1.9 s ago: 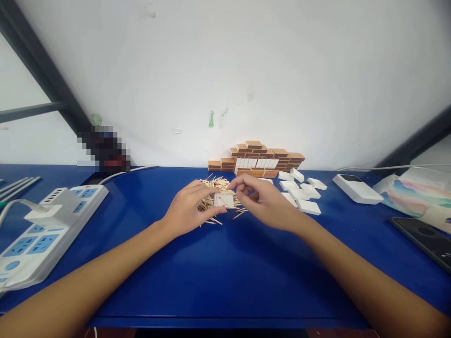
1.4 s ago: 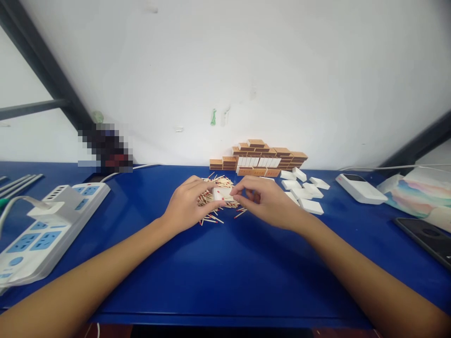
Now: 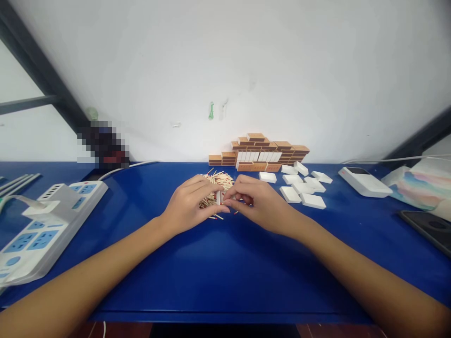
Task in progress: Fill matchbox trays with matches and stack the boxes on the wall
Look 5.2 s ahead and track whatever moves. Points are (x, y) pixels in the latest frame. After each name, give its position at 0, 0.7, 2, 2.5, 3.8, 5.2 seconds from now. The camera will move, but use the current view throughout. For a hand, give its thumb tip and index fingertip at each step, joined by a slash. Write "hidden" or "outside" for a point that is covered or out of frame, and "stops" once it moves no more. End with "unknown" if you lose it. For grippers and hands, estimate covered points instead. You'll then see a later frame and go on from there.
white matchbox tray: (222, 198) (222, 202) (216, 181) (223, 192) (222, 193) (217, 187)
red-tipped wooden match: hidden hidden (242, 207) (232, 187) (226, 196) hidden
left hand: (229, 212)/(226, 192) (231, 216)/(228, 196) (215, 189)/(210, 177) (224, 203)/(217, 184) (228, 210)/(220, 189) (219, 198)/(213, 182)
right hand: (227, 201)/(227, 206) (228, 204)/(231, 207) (250, 207)/(251, 209) (239, 187)/(240, 190) (231, 198)/(234, 202) (240, 207)/(245, 211)

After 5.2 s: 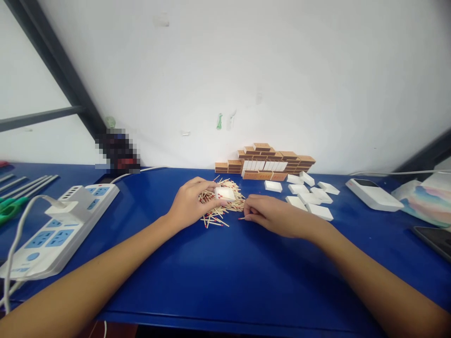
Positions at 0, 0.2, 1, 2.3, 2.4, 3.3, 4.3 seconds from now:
white matchbox tray: (225, 193) (231, 201) (231, 203) (226, 196) (226, 194) (231, 202) (226, 196)
red-tipped wooden match: (243, 219) (237, 194) (235, 204) hidden hidden hidden hidden
left hand: (226, 205)/(221, 188) (233, 216)/(226, 194) (235, 218)/(226, 197) (227, 205)/(220, 189) (227, 206)/(220, 190) (233, 215)/(226, 197) (229, 206)/(221, 190)
right hand: (247, 214)/(252, 219) (243, 198)/(245, 203) (243, 206)/(247, 210) (244, 210)/(248, 212) (244, 210)/(248, 212) (243, 199)/(247, 201) (249, 229)/(256, 230)

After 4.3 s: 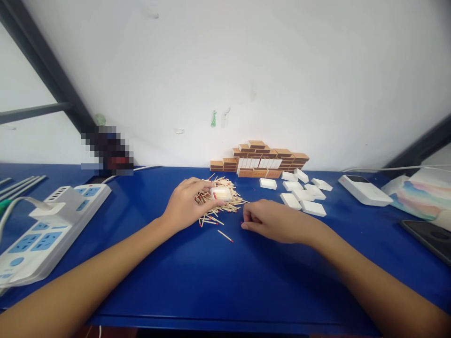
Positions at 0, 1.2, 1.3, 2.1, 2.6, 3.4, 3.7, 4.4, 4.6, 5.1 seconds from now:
red-tipped wooden match: (225, 236) (225, 236) (224, 242) (226, 198) hidden hidden hidden hidden hidden hidden
wooden matchstick: hidden hidden hidden hidden (223, 220) (328, 255) outside hidden hidden hidden
right hand: (245, 226)/(251, 227) (231, 229)/(220, 237) (228, 234)/(226, 239) (236, 197)/(234, 202) (230, 213)/(233, 218) (321, 256)/(324, 255) outside/(286, 330) outside (229, 205)/(225, 199) (231, 189)/(228, 189)

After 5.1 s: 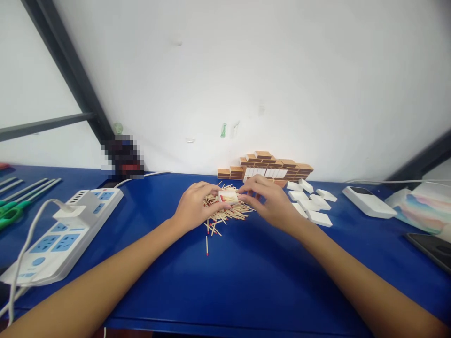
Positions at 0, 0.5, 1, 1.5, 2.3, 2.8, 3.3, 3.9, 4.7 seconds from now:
white matchbox tray: (228, 196) (232, 205) (231, 200) (232, 202) (222, 189) (223, 188) (222, 189) (234, 201) (222, 188)
red-tipped wooden match: hidden hidden hidden hidden hidden (213, 227) (225, 224) (234, 200) hidden
left hand: (230, 207)/(223, 191) (237, 219)/(229, 199) (233, 213)/(226, 195) (234, 214)/(226, 197) (226, 195)/(217, 186) (225, 194)/(216, 186) (225, 196)/(216, 187) (234, 213)/(227, 196) (223, 195)/(217, 186)
right hand: (242, 196)/(238, 196) (237, 208)/(241, 212) (240, 194)/(241, 197) (239, 193)/(240, 197) (234, 203)/(235, 205) (218, 231)/(224, 231) (235, 219)/(237, 225) (240, 199)/(240, 201) (239, 206)/(242, 209)

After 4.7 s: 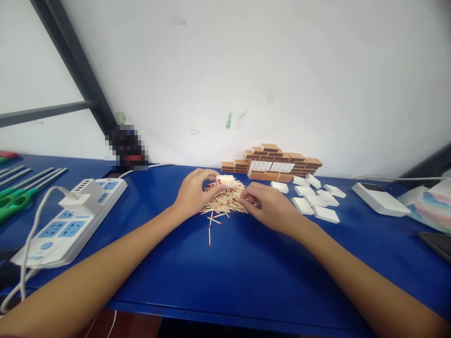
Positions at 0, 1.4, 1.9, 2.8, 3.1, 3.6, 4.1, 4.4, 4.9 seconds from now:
white matchbox tray: (225, 180) (237, 193) (237, 197) (236, 197) (236, 197) (236, 198) (222, 178) (225, 180) (226, 180)
red-tipped wooden match: (209, 237) (209, 237) (209, 237) (209, 237) (209, 237) (209, 237) (209, 237) (210, 237) (218, 214)
left hand: (226, 186)/(220, 177) (239, 207)/(231, 189) (242, 210)/(235, 191) (241, 208)/(234, 189) (241, 209)/(235, 189) (242, 212)/(236, 192) (223, 183)/(217, 177) stops
right hand: (243, 199)/(245, 202) (247, 192)/(248, 195) (244, 193)/(244, 196) (245, 196)/(241, 198) (245, 196)/(243, 198) (244, 198)/(242, 201) (234, 210)/(230, 211) (215, 233)/(208, 234) (220, 214)/(220, 218)

